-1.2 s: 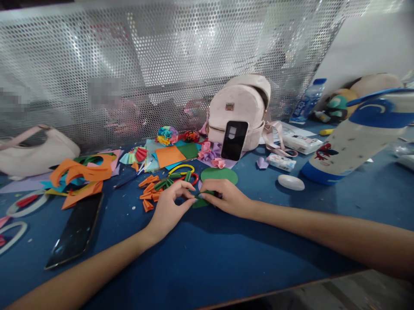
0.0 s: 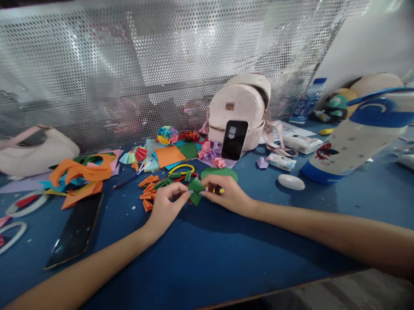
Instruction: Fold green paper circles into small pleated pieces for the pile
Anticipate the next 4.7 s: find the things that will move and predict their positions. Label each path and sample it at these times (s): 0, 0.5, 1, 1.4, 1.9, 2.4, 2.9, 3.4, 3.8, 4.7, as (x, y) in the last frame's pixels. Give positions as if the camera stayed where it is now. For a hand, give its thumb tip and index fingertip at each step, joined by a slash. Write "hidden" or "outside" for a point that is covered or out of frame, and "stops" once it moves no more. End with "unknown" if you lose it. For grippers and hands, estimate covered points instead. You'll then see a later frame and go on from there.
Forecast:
green paper circle being folded: (196, 191) (198, 195) (196, 196) (198, 197) (196, 198) (199, 199) stops
left hand: (192, 191)/(192, 198) (194, 195)/(196, 193) (194, 190)/(192, 192) (199, 204)/(199, 195) (194, 192)/(198, 194) (195, 198)/(196, 197) (196, 201)/(197, 198) (196, 201)/(195, 200) stops
right hand: (199, 192)/(203, 192) (202, 189)/(204, 193) (205, 191)/(197, 187) (202, 192)/(204, 195) (203, 194)/(207, 199) (201, 193)/(202, 191) (202, 194)/(203, 193) (200, 195)/(200, 193) stops

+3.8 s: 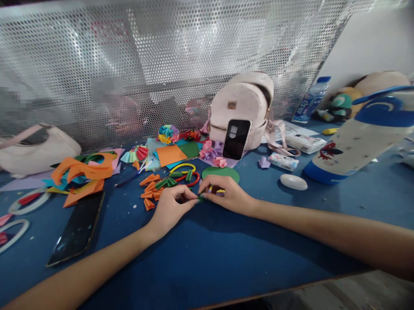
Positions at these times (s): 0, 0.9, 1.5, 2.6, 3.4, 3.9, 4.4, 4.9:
left hand: (198, 200)/(196, 201) (199, 200)/(196, 201) (198, 195)/(201, 199) (195, 195)/(192, 192) (193, 189)/(197, 190) (198, 194)/(201, 197) (200, 195)/(202, 199) (194, 191)/(197, 192)

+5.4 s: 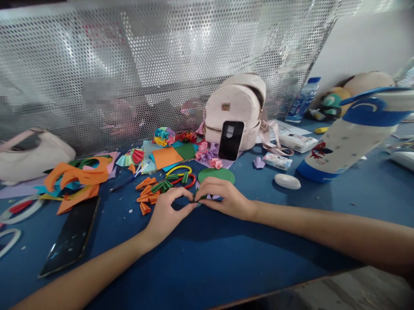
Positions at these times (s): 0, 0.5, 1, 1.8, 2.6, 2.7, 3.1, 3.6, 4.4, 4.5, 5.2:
left hand: (194, 202)/(193, 202) (191, 198)/(193, 199) (194, 199)/(193, 201) (192, 198)/(192, 199) (191, 193)/(192, 198) (191, 192)/(194, 201) (193, 197)/(197, 209) (194, 204)/(200, 214) (195, 199)/(198, 211) (196, 200)/(197, 211) (194, 206)/(193, 216)
right hand: (200, 199)/(196, 203) (201, 188)/(200, 191) (200, 195)/(201, 196) (198, 195)/(209, 200) (205, 193)/(194, 198) (201, 197)/(197, 200) (200, 196)/(200, 199) (201, 193)/(199, 195) (200, 191)/(201, 192) (201, 191)/(202, 192) (201, 194)/(201, 199)

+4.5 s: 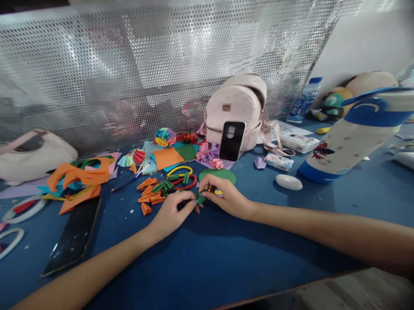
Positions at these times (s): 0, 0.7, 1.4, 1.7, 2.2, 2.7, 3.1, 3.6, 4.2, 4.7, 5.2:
green paper circle being folded: (200, 200) (200, 204) (200, 200) (198, 199) (195, 192) (195, 198) (196, 205) (195, 202) (191, 203) (195, 207) (196, 209)
left hand: (197, 201)/(198, 212) (195, 206)/(194, 216) (200, 203)/(197, 213) (199, 202)/(196, 215) (194, 195)/(193, 210) (194, 193)/(190, 207) (193, 194)/(185, 206) (191, 194)/(191, 196) (194, 206)/(199, 202) (191, 201)/(195, 205) (194, 205)/(195, 208)
right hand: (202, 191)/(203, 192) (202, 194)/(202, 199) (201, 192)/(199, 192) (200, 192)/(197, 189) (196, 194)/(202, 202) (198, 194)/(206, 201) (197, 201)/(211, 207) (191, 236)/(192, 229) (200, 209)/(201, 213) (199, 202)/(201, 202) (199, 197)/(200, 200)

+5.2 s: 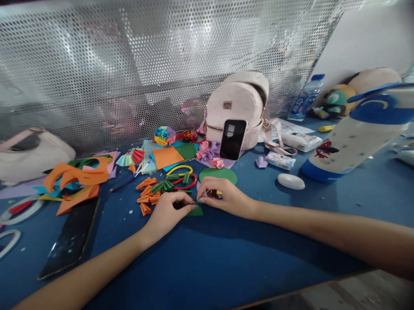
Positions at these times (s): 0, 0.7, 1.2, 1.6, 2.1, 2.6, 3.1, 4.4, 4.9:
left hand: (194, 206)/(196, 210) (192, 198)/(195, 210) (195, 204)/(198, 209) (194, 202)/(196, 210) (194, 206)/(190, 212) (197, 209)/(191, 212) (200, 208)/(196, 210) (196, 212)/(193, 216) (195, 219)/(197, 215)
right hand: (199, 198)/(200, 201) (204, 194)/(204, 199) (202, 196)/(203, 201) (202, 195)/(202, 198) (201, 196)/(201, 199) (200, 201)/(199, 206) (202, 201)/(201, 206) (202, 206)/(203, 211) (208, 206)/(206, 210)

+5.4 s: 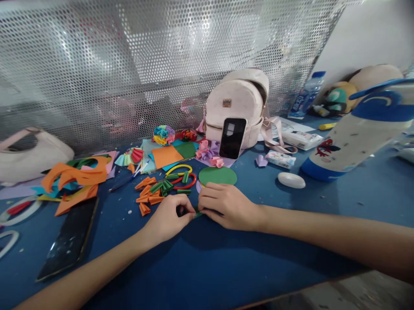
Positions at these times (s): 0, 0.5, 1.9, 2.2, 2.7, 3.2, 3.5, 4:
thin toothpick-like stick: hidden hidden hidden hidden (214, 208) (203, 205) stops
left hand: (193, 214)/(192, 219) (192, 216)/(193, 221) (194, 209)/(198, 213) (197, 218)/(200, 213) (198, 214)/(198, 218) (195, 211)/(200, 212) (197, 205)/(197, 221) (196, 209)/(199, 210)
right hand: (202, 208)/(203, 214) (208, 211)/(204, 215) (207, 219)/(208, 218) (216, 219)/(211, 218) (219, 197)/(220, 203) (208, 201)/(207, 207) stops

